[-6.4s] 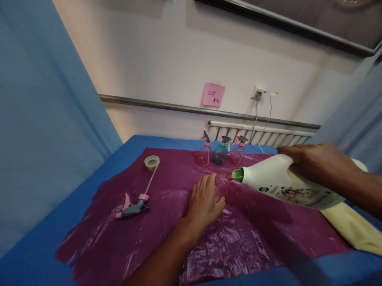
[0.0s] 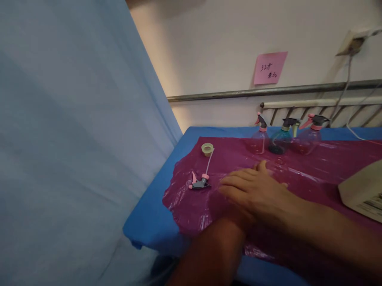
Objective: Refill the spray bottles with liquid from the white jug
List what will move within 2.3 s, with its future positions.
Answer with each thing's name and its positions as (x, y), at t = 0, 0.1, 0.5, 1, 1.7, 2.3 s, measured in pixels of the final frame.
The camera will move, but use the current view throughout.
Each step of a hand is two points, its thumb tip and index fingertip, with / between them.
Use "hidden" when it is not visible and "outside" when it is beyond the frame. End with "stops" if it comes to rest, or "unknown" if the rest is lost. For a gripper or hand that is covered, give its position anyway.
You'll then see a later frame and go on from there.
grey and pink spray head with tube: (200, 184) (200, 184) (197, 182) (271, 104) (311, 126) (285, 145)
left hand: (285, 190)/(265, 160) (283, 191)/(265, 160) (283, 189)/(265, 161) (280, 181)/(266, 159) stops

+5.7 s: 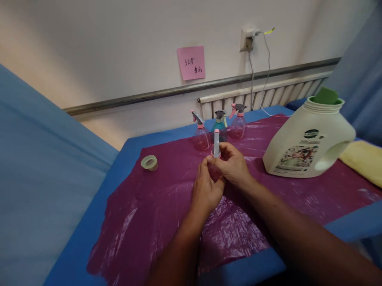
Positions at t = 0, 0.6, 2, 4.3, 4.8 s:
clear pink spray bottle: (215, 171) (216, 172) (206, 164) (176, 146) (176, 146)
grey and pink spray head with tube: (217, 145) (219, 146) (181, 137) (169, 125) (169, 125)
clear pink spray bottle: (202, 139) (202, 139) (202, 139) (202, 156) (208, 159)
grey and pink spray head with tube: (198, 118) (198, 118) (198, 118) (194, 134) (206, 139)
left hand: (224, 174)/(215, 158) (226, 174)/(218, 158) (207, 162)/(196, 157) (208, 152)/(194, 144) (219, 165)/(203, 152)
right hand: (208, 158)/(213, 150) (212, 159)/(215, 153) (245, 141)/(230, 152) (220, 181)/(221, 186) unknown

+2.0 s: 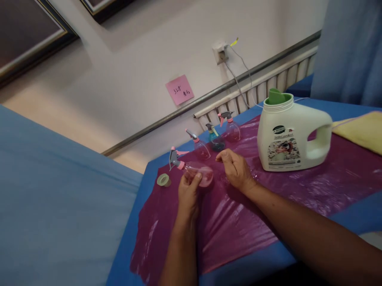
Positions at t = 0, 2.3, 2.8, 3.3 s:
clear pink spray bottle: (202, 175) (181, 163) stops
grey and pink spray head with tube: (175, 159) (171, 148) stops
clear pink spray bottle: (202, 151) (199, 168) (207, 169) (217, 174)
grey and pink spray head with tube: (192, 136) (186, 153) (197, 154) (204, 159)
left hand: (202, 173)/(196, 170) (205, 163)/(192, 159) (218, 172)/(202, 163) (224, 179)/(209, 167)
right hand: (223, 152)/(217, 162) (199, 192)/(207, 195) unknown

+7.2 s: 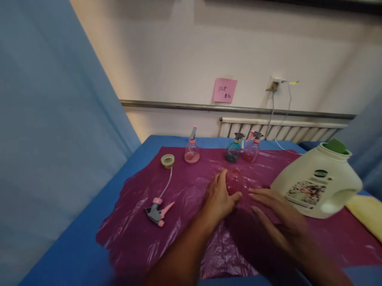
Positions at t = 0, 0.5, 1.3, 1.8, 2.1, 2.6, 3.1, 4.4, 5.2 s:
white jug with green spout: (316, 181) (316, 181) (311, 178) (312, 179) (302, 180) (300, 182) (301, 179) (303, 173) (304, 172)
right hand: (255, 212)/(249, 199) (353, 196)/(368, 191) (331, 182)/(331, 182) (337, 171)/(328, 166) (324, 169)/(317, 163) (318, 167)/(313, 163) (316, 163)/(312, 159) (315, 155)/(315, 152) (318, 155)/(317, 153)

